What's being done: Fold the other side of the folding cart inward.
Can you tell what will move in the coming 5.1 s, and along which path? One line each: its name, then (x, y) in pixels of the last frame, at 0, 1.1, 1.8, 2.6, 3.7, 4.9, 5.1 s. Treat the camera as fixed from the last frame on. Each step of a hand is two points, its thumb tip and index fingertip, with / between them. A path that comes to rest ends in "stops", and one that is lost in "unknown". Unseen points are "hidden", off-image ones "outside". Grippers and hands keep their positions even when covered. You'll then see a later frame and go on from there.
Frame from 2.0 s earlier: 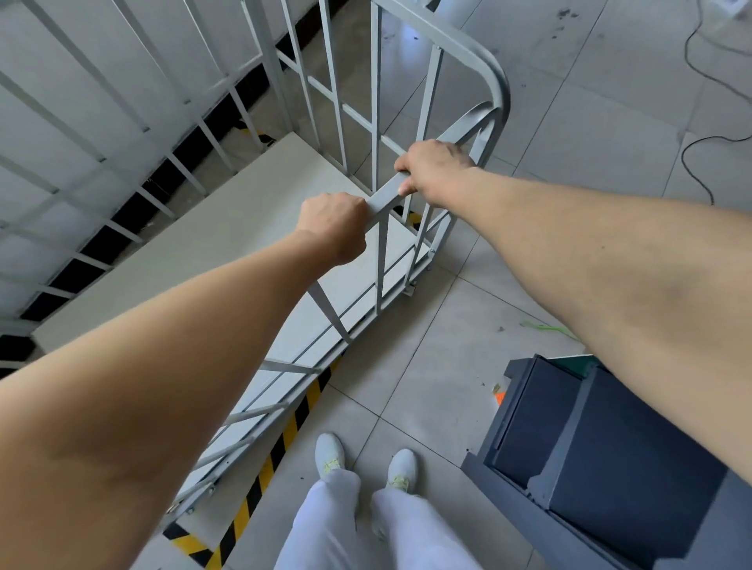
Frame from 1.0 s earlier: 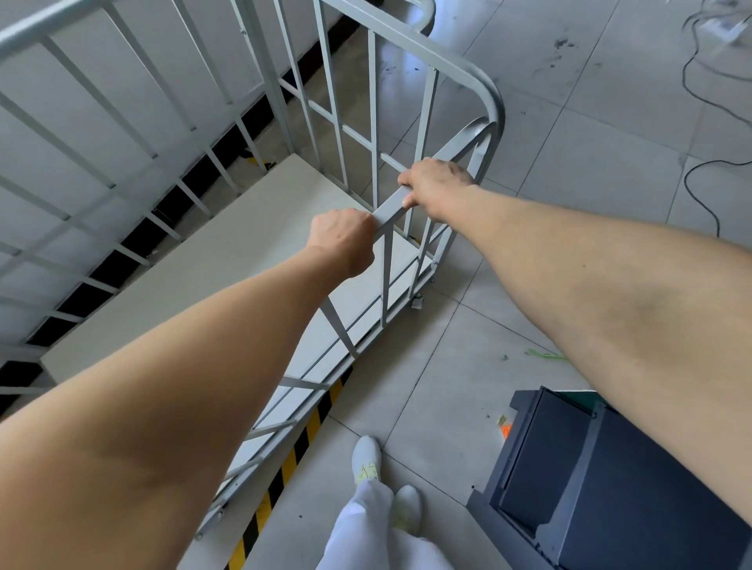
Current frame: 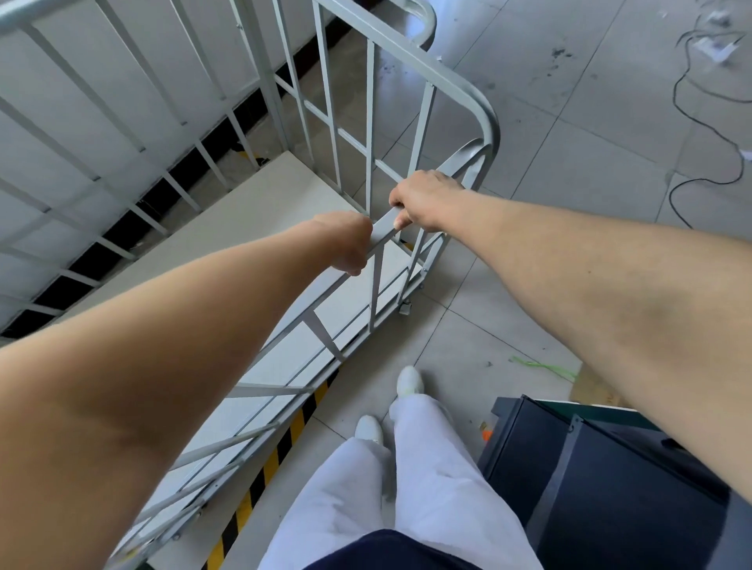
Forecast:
grey metal folding cage cart: (223, 223) (225, 213) (222, 222) (226, 216) (236, 166) (371, 14) outside
left hand: (360, 265)/(355, 249) (355, 269)/(339, 260) (359, 259)/(350, 251) (352, 259)/(344, 254) (403, 161)/(388, 148) outside outside
right hand: (400, 220)/(410, 216) (393, 223)/(407, 212) (397, 217)/(402, 205) (395, 216)/(402, 205) (423, 146)/(423, 137) outside outside

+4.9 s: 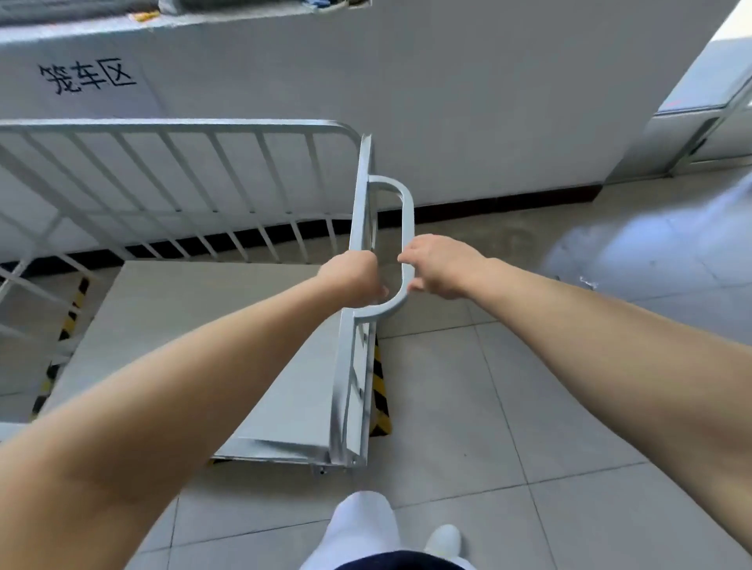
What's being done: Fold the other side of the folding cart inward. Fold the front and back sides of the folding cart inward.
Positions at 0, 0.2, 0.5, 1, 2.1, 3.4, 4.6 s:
grey metal folding cage cart: (206, 300) (232, 291) (260, 268) (344, 212) (352, 211) (345, 215) (352, 203)
left hand: (383, 288)/(371, 285) (393, 267)/(375, 263) (399, 228)/(384, 228) (411, 212)/(395, 216) (415, 246)/(402, 260) (408, 248)/(396, 260) (414, 238)/(397, 260)
right hand: (406, 284)/(409, 267) (412, 261)/(411, 245) (420, 224)/(410, 211) (430, 200)/(403, 191) (417, 219)/(405, 220) (404, 212)/(399, 220) (396, 193)/(390, 182)

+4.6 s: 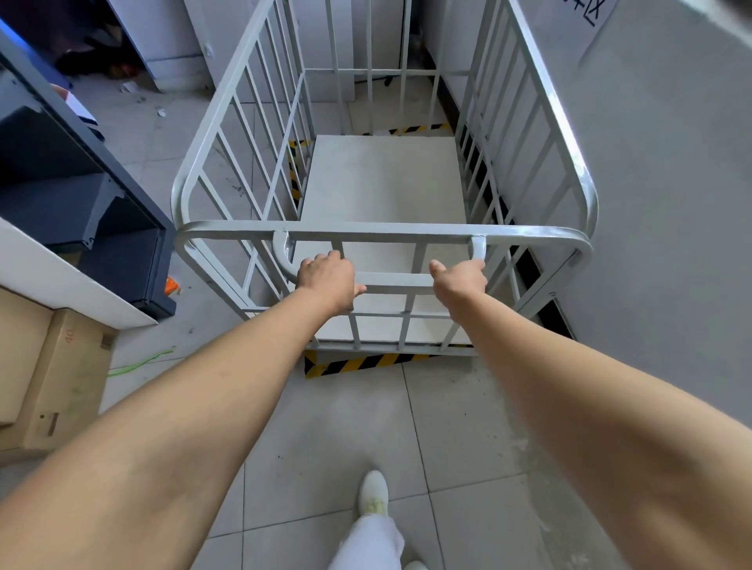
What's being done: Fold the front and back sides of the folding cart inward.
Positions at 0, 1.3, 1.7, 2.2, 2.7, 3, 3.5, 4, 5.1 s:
grey metal folding cage cart: (385, 194) (425, 168) (423, 163) (426, 160) (461, 160) (466, 158) (459, 154) (459, 154) (332, 82)
left hand: (364, 280)/(339, 267) (414, 248)/(390, 252) (423, 240)/(394, 240) (414, 239)/(374, 247) (466, 239)/(425, 246) (483, 234)/(442, 239) (489, 219)/(450, 225) (473, 212)/(455, 220) (242, 83)/(250, 86)
right hand: (438, 260)/(475, 264) (497, 233)/(497, 233) (513, 222)/(520, 211) (503, 231)/(531, 201) (551, 225)/(567, 194) (568, 216)/(586, 185) (569, 201)/(584, 170) (517, 180)/(514, 180) (267, 109)/(286, 117)

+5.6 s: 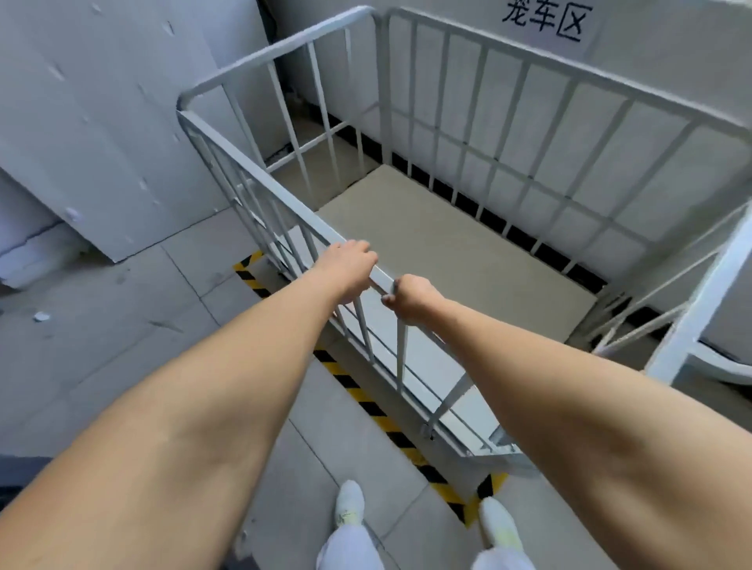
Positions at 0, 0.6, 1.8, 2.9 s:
grey metal folding cage cart: (447, 241) (393, 250) (375, 259) (430, 297)
left hand: (363, 273)/(369, 257) (366, 266)/(350, 244) (356, 277)/(342, 254) (410, 333)/(388, 312)
right hand: (384, 295)/(399, 305) (376, 277)/(388, 291) (364, 289)/(376, 306) (431, 370)/(439, 355)

